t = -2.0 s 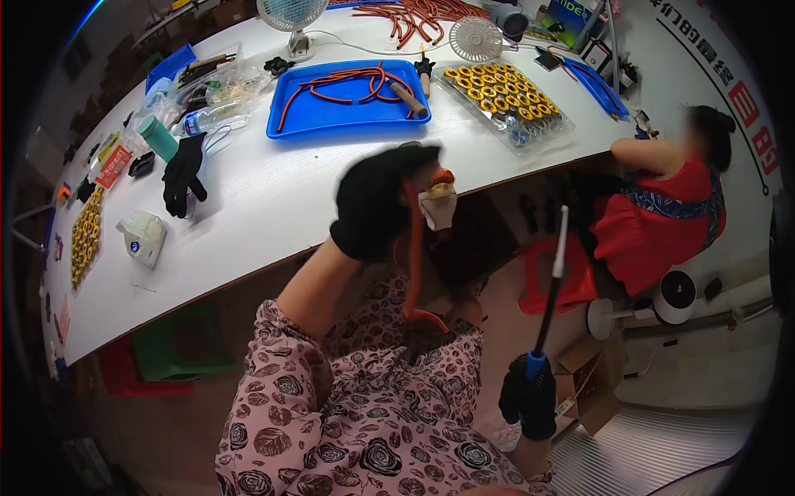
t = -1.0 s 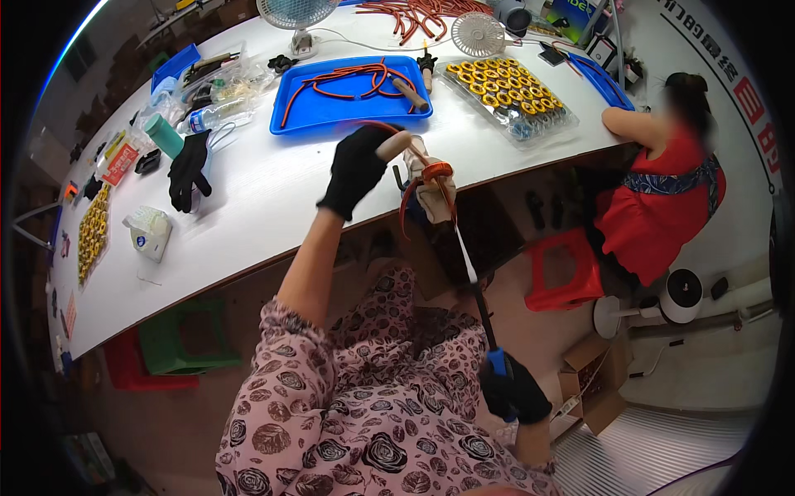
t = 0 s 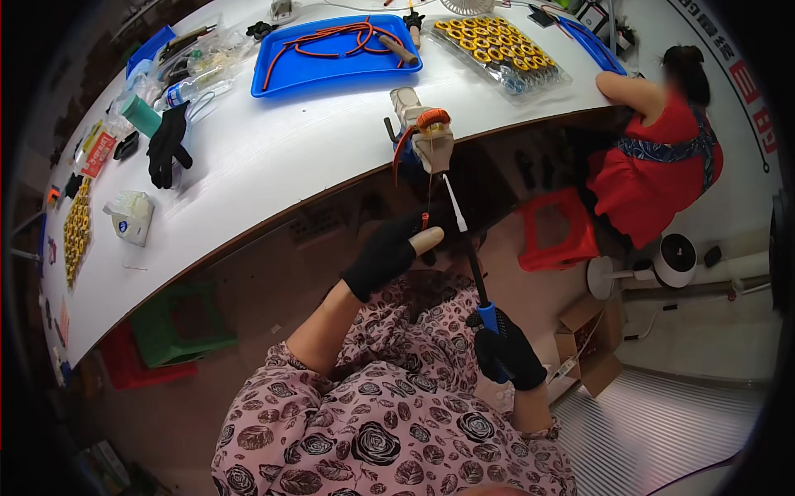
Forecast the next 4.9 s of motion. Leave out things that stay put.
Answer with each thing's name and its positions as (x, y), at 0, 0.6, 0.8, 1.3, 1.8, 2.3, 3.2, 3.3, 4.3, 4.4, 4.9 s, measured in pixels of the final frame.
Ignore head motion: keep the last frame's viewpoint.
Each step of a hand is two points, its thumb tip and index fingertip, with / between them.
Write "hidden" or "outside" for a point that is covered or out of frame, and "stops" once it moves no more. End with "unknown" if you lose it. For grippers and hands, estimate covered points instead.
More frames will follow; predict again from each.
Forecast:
blue-handled hook tool with white tip: (477, 275) (488, 257) (498, 202) (468, 224) (506, 293) (515, 344) (519, 340) (521, 333) (481, 232) (481, 231) (481, 224)
orange copper wire bundle: (425, 222) (442, 223) (452, 228) (457, 227) (457, 231) (457, 247) (428, 260) (457, 253) (301, 54) (319, 66) (350, 44)
left hand: (440, 236)/(444, 225) (449, 238)/(444, 229) (455, 252)/(455, 239) (450, 240)/(463, 220) (467, 250)/(468, 242) (434, 201)/(439, 181) (456, 214)/(485, 192) (454, 209)/(480, 188) (353, 28)/(360, 27) (354, 30)/(361, 29) (397, 40)/(399, 45)
right hand: (480, 333)/(475, 322) (479, 322)/(477, 314) (472, 267)/(470, 256) (462, 289)/(460, 276) (517, 346)/(526, 328) (512, 401)/(517, 386) (513, 393)/(513, 380) (515, 388)/(514, 377) (487, 290)/(486, 282) (485, 292)/(484, 284) (484, 284)/(483, 275)

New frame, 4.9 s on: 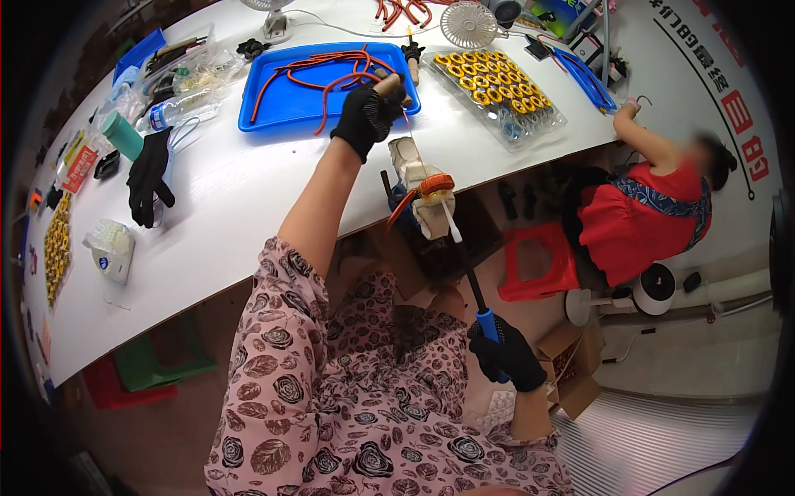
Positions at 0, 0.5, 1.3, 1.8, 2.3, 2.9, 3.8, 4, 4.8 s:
blue-handled hook tool with white tip: (473, 281) (470, 300) (518, 329) (477, 294) (473, 301) (533, 353) (480, 280) (480, 260) (519, 378)
orange copper wire bundle: (348, 78) (369, 88) (371, 276) (374, 82) (410, 107) (445, 291) (371, 87) (387, 78) (438, 341)
left hand: (400, 77)/(401, 83) (402, 103)/(407, 106) (397, 210)/(397, 179) (394, 95)/(399, 92) (398, 111)/(406, 106) (449, 271)/(479, 253) (404, 95)/(410, 97) (415, 96)/(421, 94) (450, 271)/(474, 253)
right hand: (475, 342)/(473, 330) (472, 359)/(474, 357) (495, 389)/(499, 381) (476, 356)/(477, 350) (478, 362)/(476, 361) (509, 410)/(509, 403) (478, 341)/(480, 340) (482, 309)/(483, 303) (505, 426)/(501, 421)

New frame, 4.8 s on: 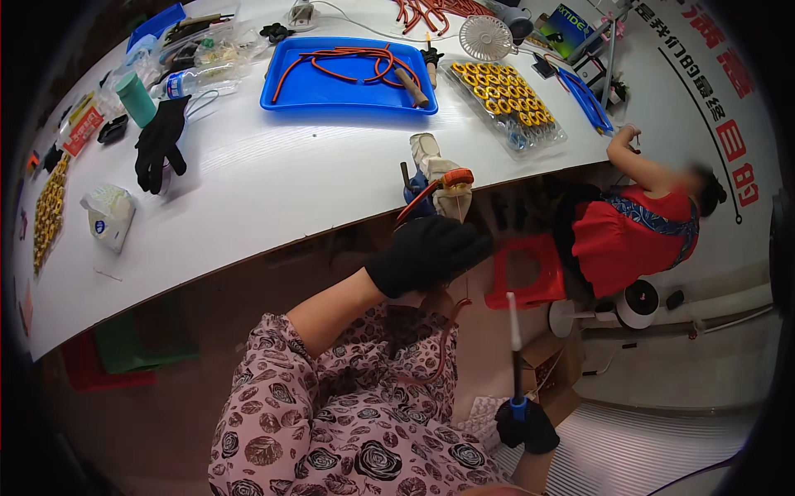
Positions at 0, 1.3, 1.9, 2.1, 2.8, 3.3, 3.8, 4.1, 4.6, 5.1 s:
blue-handled hook tool with white tip: (517, 372) (482, 272) (486, 269) (479, 264) (495, 265) (516, 398) (494, 317) (477, 321) (466, 332) (496, 379)
orange copper wire bundle: (447, 329) (391, 125) (465, 153) (354, 113) (387, 114) (457, 197) (439, 179) (443, 268) (443, 266) (440, 340)
left hand: (461, 261)/(486, 245) (422, 91)/(430, 84) (500, 103)/(507, 87) (421, 93)/(430, 81) (446, 118)/(454, 115) (469, 253)/(486, 238) (454, 232)/(465, 215) (452, 279)/(445, 267) (451, 285)/(450, 278) (458, 262)/(490, 246)
right hand: (504, 419)/(498, 415) (477, 335)/(480, 328) (481, 327)/(481, 320) (474, 321)/(475, 320) (499, 322)/(498, 315) (503, 447)/(499, 445) (486, 373)/(486, 369) (474, 376)/(477, 370) (465, 390)/(471, 381) (492, 430)/(485, 421)

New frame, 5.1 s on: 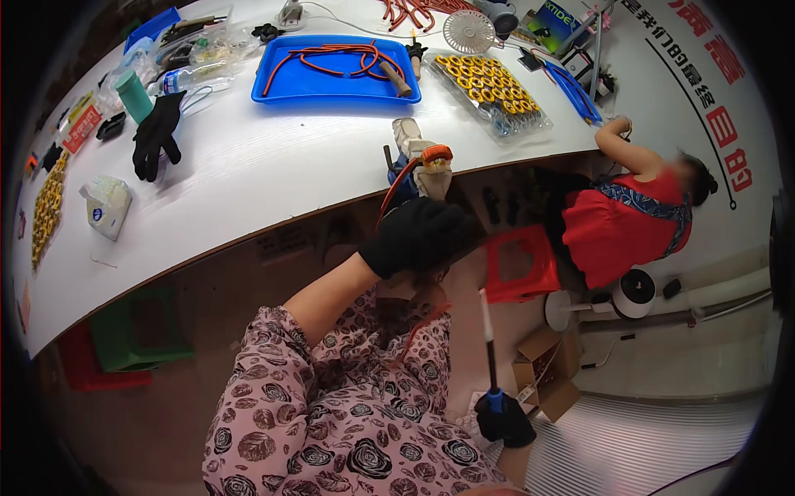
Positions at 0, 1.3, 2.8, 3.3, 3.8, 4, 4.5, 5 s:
blue-handled hook tool with white tip: (491, 362) (474, 239) (480, 266) (479, 259) (474, 253) (474, 240) (479, 288) (489, 321)
orange copper wire bundle: (429, 316) (392, 65) (277, 51) (315, 17) (394, 34) (382, 57) (429, 103) (392, 129)
left hand: (445, 239)/(475, 221) (422, 77)/(428, 82) (333, 34)/(355, 28) (369, 10)/(384, 11) (403, 46)/(412, 49) (425, 61)/(424, 65) (429, 93)/(434, 96) (441, 215)/(440, 196)
right hand: (488, 415)/(481, 406) (474, 292)/(475, 285) (475, 329)/(475, 320) (477, 325)/(476, 317) (471, 317)/(471, 309) (472, 295)/(472, 287) (482, 346)/(479, 348) (482, 370)/(482, 363)

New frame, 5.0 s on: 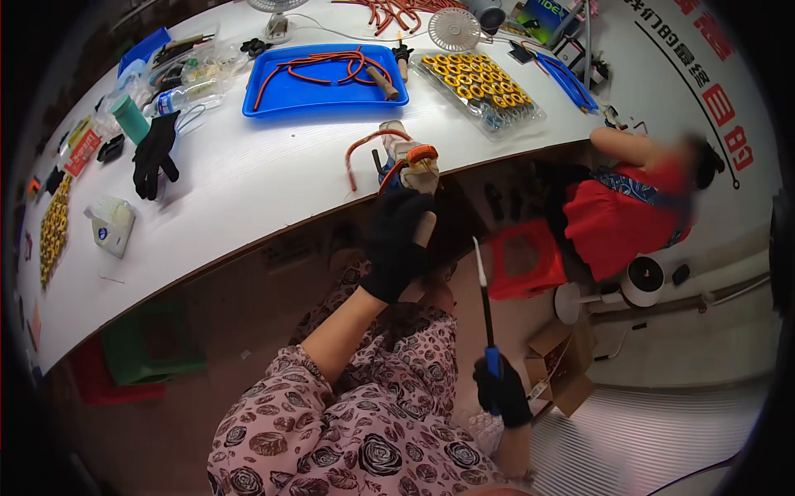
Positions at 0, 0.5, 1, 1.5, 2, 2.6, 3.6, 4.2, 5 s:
blue-handled hook tool with white tip: (488, 320) (469, 279) (454, 288) (464, 305) (486, 191) (457, 150) (474, 175) (480, 255) (470, 252)
orange copper wire bundle: (376, 134) (416, 129) (421, 131) (422, 174) (405, 349) (355, 285) (413, 301) (355, 113) (357, 131)
left hand: (430, 216)/(428, 198) (402, 221)/(403, 204) (421, 209)/(413, 188) (431, 225)/(424, 208) (436, 290)/(438, 270) (412, 177)/(410, 157) (432, 217)/(445, 200) (406, 108)/(408, 96) (402, 103)/(406, 89)
right hand: (483, 369)/(483, 362) (488, 341)/(486, 335) (481, 359)/(466, 357) (487, 376)/(471, 368) (463, 251)/(462, 243) (435, 211)/(437, 216) (440, 255)/(442, 248) (479, 317)/(480, 319) (471, 313)/(472, 315)

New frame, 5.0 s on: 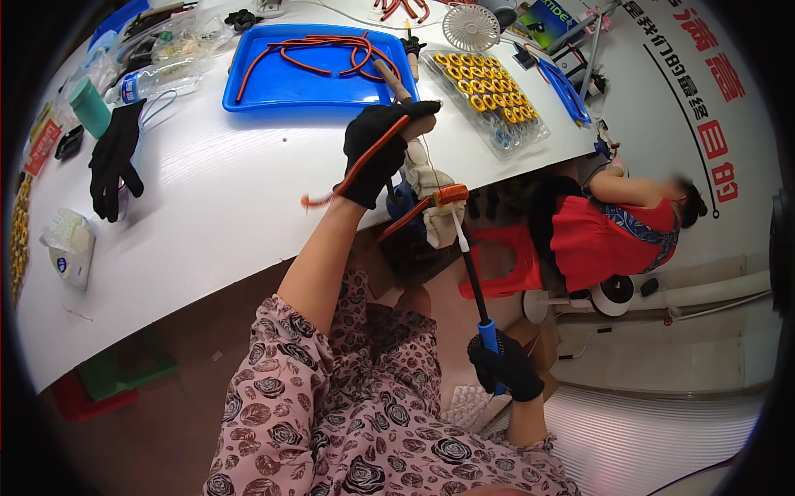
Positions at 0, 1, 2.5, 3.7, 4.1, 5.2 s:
blue-handled hook tool with white tip: (476, 288) (481, 273) (512, 330) (472, 393) (522, 363) (491, 317)
orange copper wire bundle: (370, 151) (377, 134) (423, 180) (473, 353) (451, 305) (282, 102)
left hand: (428, 123)/(435, 107) (443, 141)/(446, 131) (490, 271)/(464, 220) (453, 280)/(472, 260) (452, 283)/(477, 268) (363, 79)/(371, 73)
right hand: (475, 350)/(475, 350) (491, 339)/(497, 338) (491, 382)/(490, 378) (473, 439)/(467, 436) (499, 410)/(493, 406) (479, 381)/(475, 378)

